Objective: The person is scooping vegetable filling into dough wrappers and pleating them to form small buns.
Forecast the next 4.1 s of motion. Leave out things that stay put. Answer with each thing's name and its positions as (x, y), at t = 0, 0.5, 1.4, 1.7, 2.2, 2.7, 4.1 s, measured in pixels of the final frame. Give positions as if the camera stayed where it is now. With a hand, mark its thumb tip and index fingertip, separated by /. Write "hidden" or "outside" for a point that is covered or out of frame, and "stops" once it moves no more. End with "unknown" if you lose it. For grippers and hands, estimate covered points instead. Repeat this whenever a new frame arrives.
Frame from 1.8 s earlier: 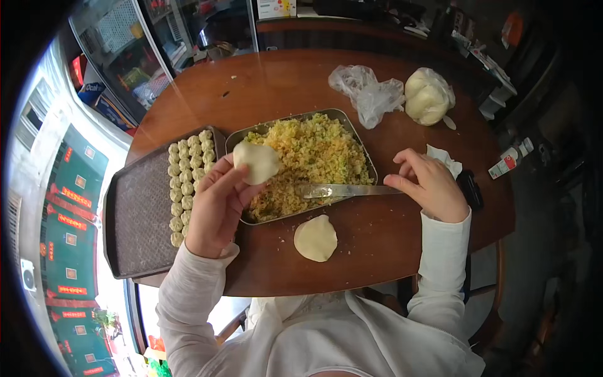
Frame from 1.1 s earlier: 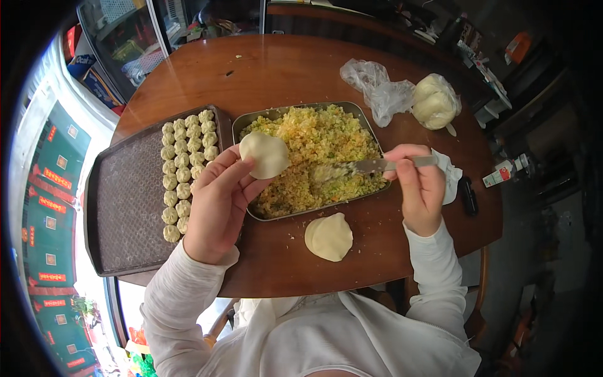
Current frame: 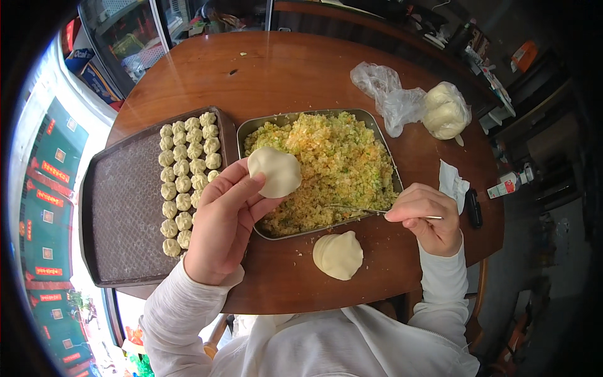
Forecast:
round dough wrapper: (275, 172) (268, 166) (269, 168) (268, 170) (270, 174) (297, 195) (296, 192)
flat metal filling knife: (379, 211) (371, 195) (369, 210) (362, 208) (372, 183) (372, 188) (373, 194)
left hand: (254, 175)/(267, 157) (249, 171)/(264, 154) (250, 171)/(264, 155) (248, 168)/(264, 156) (248, 169)/(265, 159) (273, 187)/(293, 183) (279, 196)/(292, 177)
right hand: (399, 217)/(394, 213) (394, 182)/(382, 185) (398, 221)/(389, 215) (391, 205)/(381, 202) (418, 162)/(402, 163) (425, 202)/(409, 191) (426, 159)/(418, 172)

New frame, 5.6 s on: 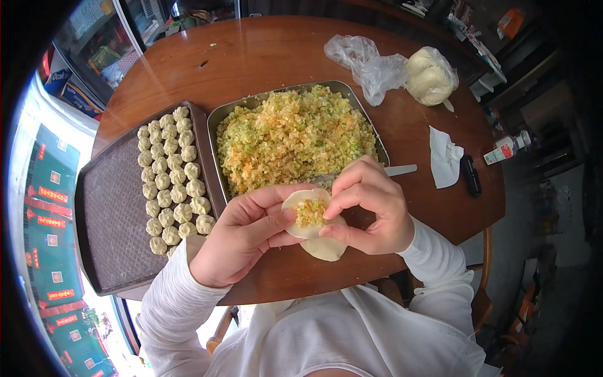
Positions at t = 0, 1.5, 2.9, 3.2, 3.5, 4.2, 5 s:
round dough wrapper: (308, 213) (307, 212) (309, 215) (306, 210) (304, 208) (298, 204) (298, 212)
left hand: (293, 209)/(314, 188) (290, 208)/(308, 190) (295, 211)/(314, 192) (290, 205)/(310, 185) (286, 204)/(306, 185) (298, 213)/(301, 183) (301, 218)/(305, 192)
right hand: (326, 224)/(335, 213) (348, 221)/(343, 205) (357, 183)/(343, 185) (332, 202)/(334, 189) (329, 204)/(331, 196) (326, 208)/(324, 197) (326, 209)/(323, 200)

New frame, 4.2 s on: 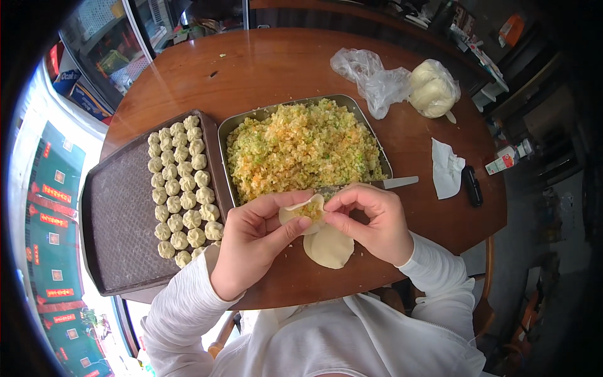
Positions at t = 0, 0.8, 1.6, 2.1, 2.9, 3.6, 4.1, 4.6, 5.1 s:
round dough wrapper: (304, 213) (305, 221) (305, 224) (307, 225) (306, 229) (306, 231) (307, 229) (308, 233) (311, 223)
left hand: (305, 222)/(308, 193) (307, 226)/(311, 202) (308, 228)/(315, 209) (308, 225)/(315, 211) (311, 228)/(314, 216) (312, 230)/(317, 214) (308, 225)/(312, 216) (312, 229)/(315, 220) (315, 232)/(306, 206)
right hand: (331, 217)/(329, 207) (331, 218)/(328, 209) (327, 222)/(331, 217) (328, 218)/(334, 209) (327, 226)/(330, 219) (328, 227)/(330, 220) (326, 229)/(328, 223) (328, 228)/(327, 217) (333, 216)/(338, 212)

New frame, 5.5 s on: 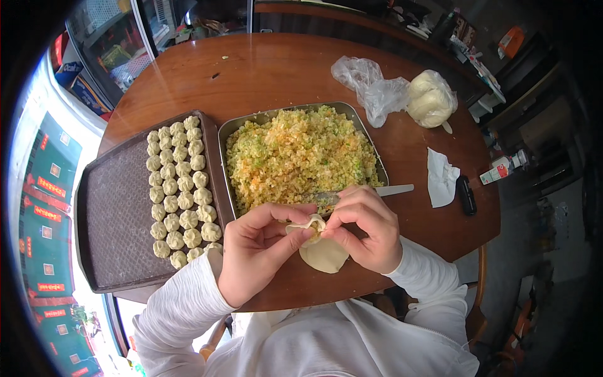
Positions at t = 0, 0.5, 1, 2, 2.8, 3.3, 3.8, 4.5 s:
left hand: (305, 233)/(306, 219) (310, 237)/(311, 216) (306, 233)/(310, 217) (307, 231)/(309, 212) (307, 231)/(310, 222) (308, 232)/(313, 221) (309, 234)/(309, 206) (307, 234)/(310, 225)

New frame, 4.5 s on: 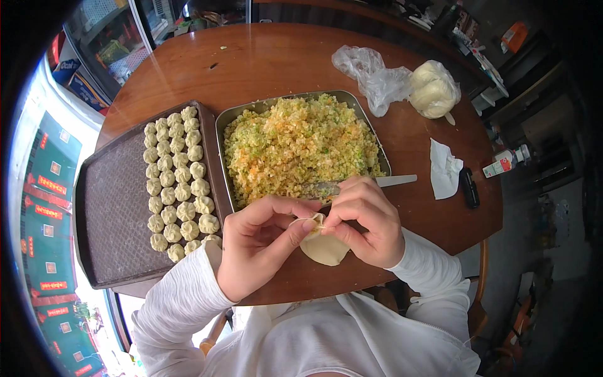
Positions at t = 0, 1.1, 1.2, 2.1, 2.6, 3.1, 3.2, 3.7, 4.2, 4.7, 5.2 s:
left hand: (307, 225)/(310, 216) (312, 233)/(309, 207) (312, 234)/(308, 208) (306, 226)/(310, 214) (306, 224)/(310, 210) (308, 224)/(305, 209) (307, 225)/(304, 213) (305, 226)/(305, 211) (305, 226)/(308, 211) (301, 225)/(309, 209) (305, 235)/(305, 200)
right hand: (328, 224)/(334, 220) (331, 217)/(340, 213) (331, 215)/(340, 211) (323, 231)/(334, 212) (326, 225)/(330, 213) (328, 218)/(335, 215) (328, 219)/(334, 215) (324, 226)/(331, 218) (323, 231)/(329, 219) (324, 226)/(322, 209) (325, 223)/(328, 215)

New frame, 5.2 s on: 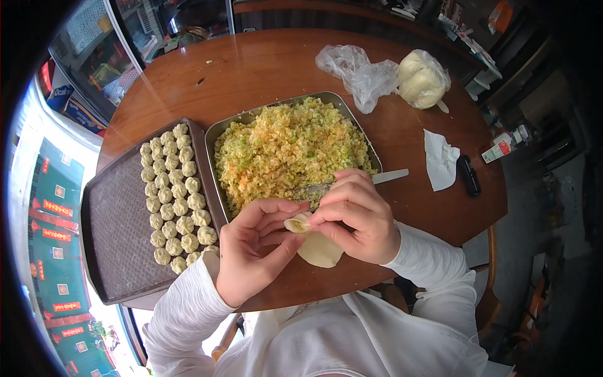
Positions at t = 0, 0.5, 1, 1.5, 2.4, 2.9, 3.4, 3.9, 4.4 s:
right hand: (316, 227)/(317, 219) (317, 224)/(324, 218) (316, 228)/(315, 206) (319, 228)/(319, 216) (319, 226)/(324, 220) (318, 225)/(317, 212) (320, 222)/(322, 218) (319, 223)/(322, 217) (318, 224)/(313, 215)

